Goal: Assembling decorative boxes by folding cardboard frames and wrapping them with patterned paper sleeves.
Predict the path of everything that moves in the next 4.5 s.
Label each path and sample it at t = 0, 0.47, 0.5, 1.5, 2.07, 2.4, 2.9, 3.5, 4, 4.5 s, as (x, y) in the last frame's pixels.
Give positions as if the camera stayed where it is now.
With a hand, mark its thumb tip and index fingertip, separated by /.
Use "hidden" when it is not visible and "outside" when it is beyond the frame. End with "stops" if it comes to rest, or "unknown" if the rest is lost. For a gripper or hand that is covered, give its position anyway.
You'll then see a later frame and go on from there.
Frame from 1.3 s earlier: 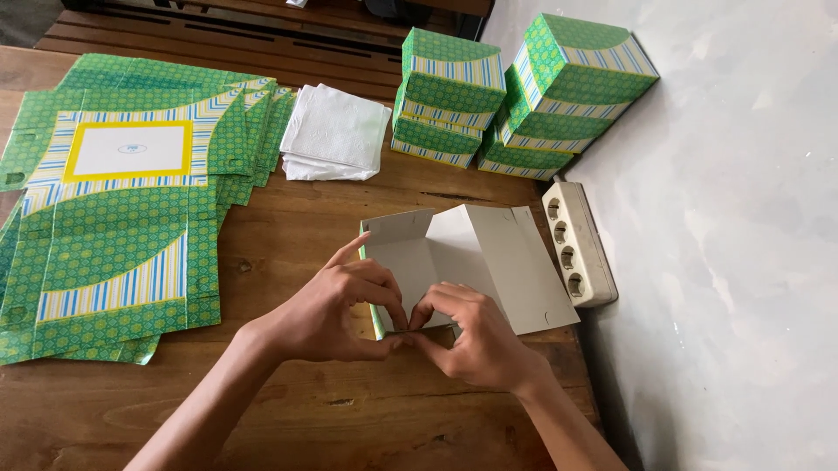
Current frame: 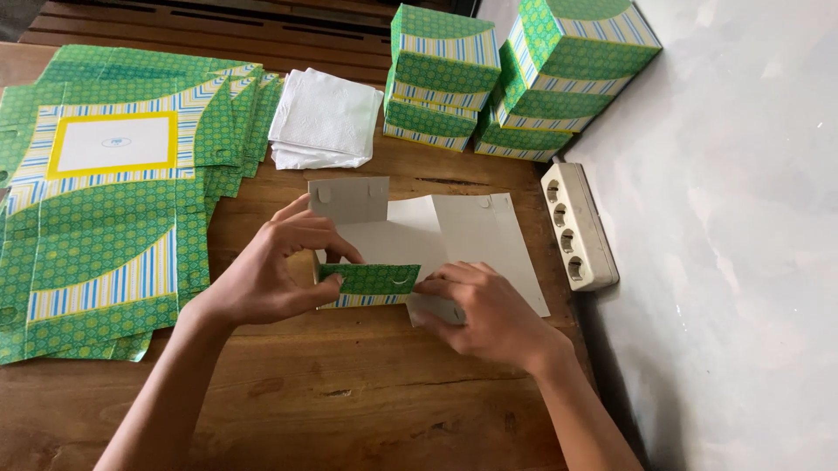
partly folded green cardboard box: (416, 245) (414, 242) (414, 242) (427, 246) (430, 241) (415, 232) (403, 212) (433, 240) (433, 229) (431, 230)
left hand: (339, 283)/(359, 265) (335, 274)/(354, 263) (336, 277)/(356, 268) (378, 297)/(380, 295) (373, 271)/(361, 273) (360, 257)/(348, 263) (356, 258)/(344, 260) (387, 314)/(384, 306) (392, 304)/(388, 294) (394, 303)/(391, 294)
right hand: (414, 319)/(413, 292) (428, 302)/(417, 300) (429, 302)/(417, 300) (414, 306)/(407, 290) (393, 315)/(398, 333) (373, 335)/(377, 289) (398, 295)/(434, 266) (414, 289)/(415, 287) (415, 284)/(440, 250) (433, 274)/(442, 286)

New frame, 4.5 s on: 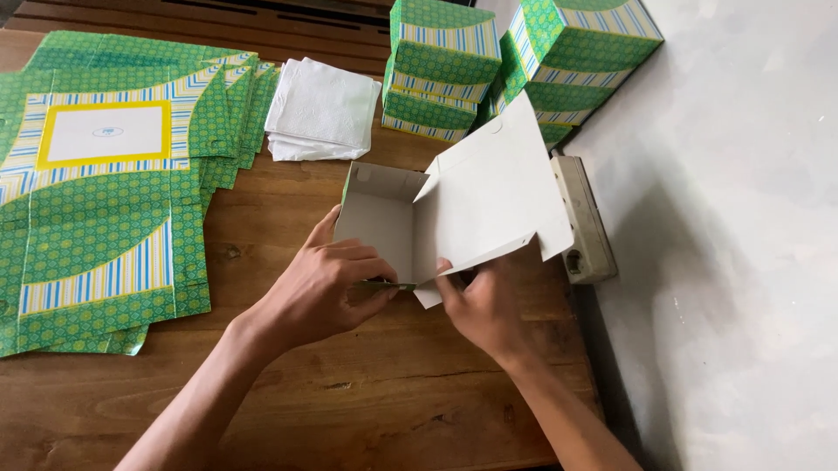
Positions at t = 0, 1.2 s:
right hand: (434, 266)/(443, 279) (436, 276)/(443, 300)

